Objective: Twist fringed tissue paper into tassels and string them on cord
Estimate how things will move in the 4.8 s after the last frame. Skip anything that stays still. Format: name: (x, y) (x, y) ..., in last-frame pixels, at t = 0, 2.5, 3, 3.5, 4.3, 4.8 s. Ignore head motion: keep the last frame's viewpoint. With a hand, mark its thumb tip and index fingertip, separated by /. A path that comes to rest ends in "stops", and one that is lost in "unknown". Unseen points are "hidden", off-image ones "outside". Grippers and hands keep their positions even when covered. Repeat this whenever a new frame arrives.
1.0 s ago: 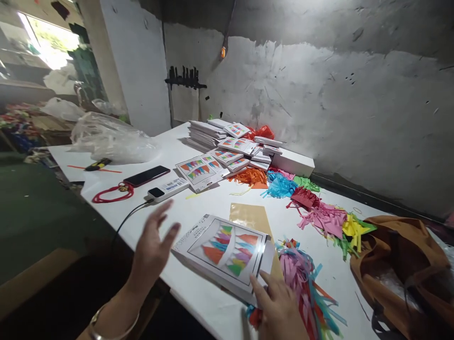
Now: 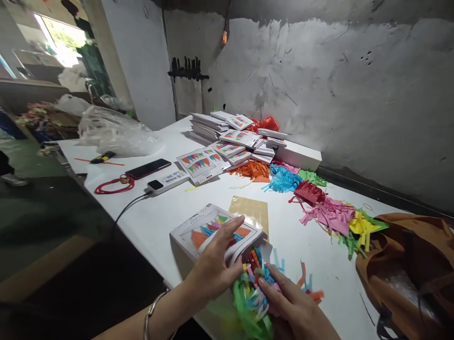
printed white tassel package: (215, 236) (176, 217) (176, 217) (176, 217) (176, 217) hidden
blue fringed tissue stack: hidden (181, 195) (181, 191) (194, 197) (224, 173) (288, 157)
orange fringed tissue stack: hidden (184, 223) (184, 223) (181, 221) (196, 208) (235, 141)
left hand: (236, 257)/(247, 222) (246, 258)/(250, 227) (175, 226)/(178, 236) (151, 213)/(152, 214) (179, 187)/(170, 185) (255, 121)/(247, 119)

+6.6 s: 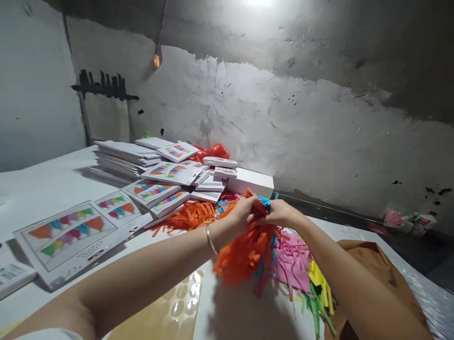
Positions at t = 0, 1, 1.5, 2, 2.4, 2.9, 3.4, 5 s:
blue fringed tissue stack: (265, 208) (291, 218) (303, 223) stops
orange fringed tissue stack: (245, 247) (287, 241) (303, 238) stops
left hand: (263, 197)/(262, 200) (209, 270)/(211, 263) unknown

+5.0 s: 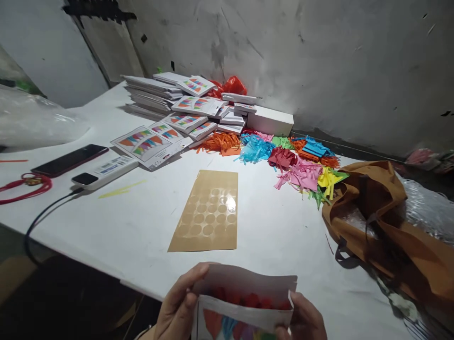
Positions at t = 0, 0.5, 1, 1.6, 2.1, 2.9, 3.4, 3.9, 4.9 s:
printed white tassel package: (243, 312) (246, 313) (247, 331) outside outside outside (248, 337) outside (252, 338)
left hand: (189, 292)/(198, 274) (212, 292)/(228, 284) (224, 283)/(225, 292) (232, 290)/(225, 300) (238, 330)/(243, 333) (240, 309)/(251, 296) (250, 332)/(249, 270) (241, 310)/(246, 288) outside

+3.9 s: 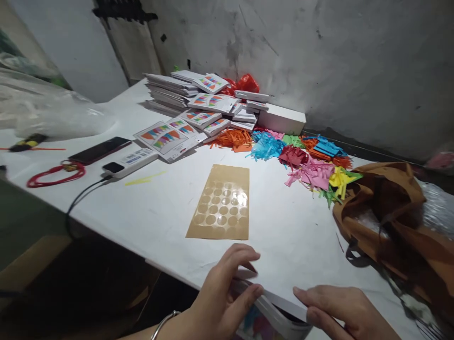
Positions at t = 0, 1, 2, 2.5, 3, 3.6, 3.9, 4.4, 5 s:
printed white tassel package: (264, 319) (269, 313) (242, 280) (174, 298) (72, 324) (131, 284) (140, 282) (154, 289) (152, 289)
left hand: (258, 289)/(263, 269) (307, 321)/(310, 324) (238, 241)/(246, 242) unknown

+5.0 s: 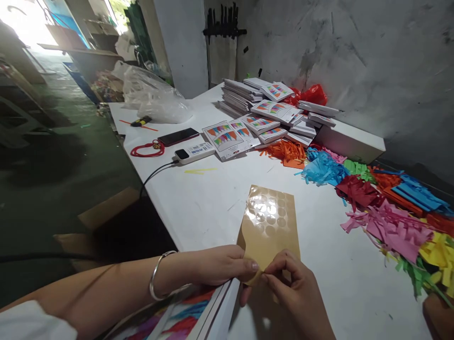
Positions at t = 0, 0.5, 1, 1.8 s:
printed white tassel package: (184, 316) (178, 312) hidden outside
tan sheet of round stickers: (270, 231) (276, 222) stops
left hand: (266, 267)/(243, 315) (246, 226)/(240, 256) unknown
right hand: (265, 273)/(269, 283) (301, 283)/(309, 252) unknown

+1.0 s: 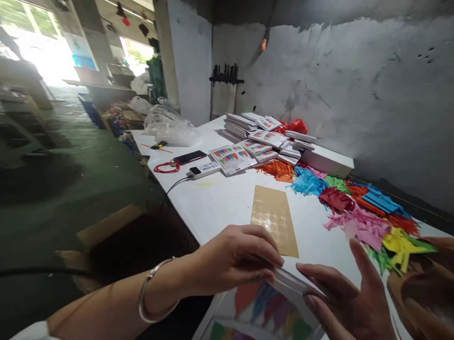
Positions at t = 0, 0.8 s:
printed white tassel package: (255, 316) (281, 337)
left hand: (280, 280)/(286, 272) (303, 294)/(306, 297)
right hand: (319, 287)/(346, 242) (315, 314)/(318, 321)

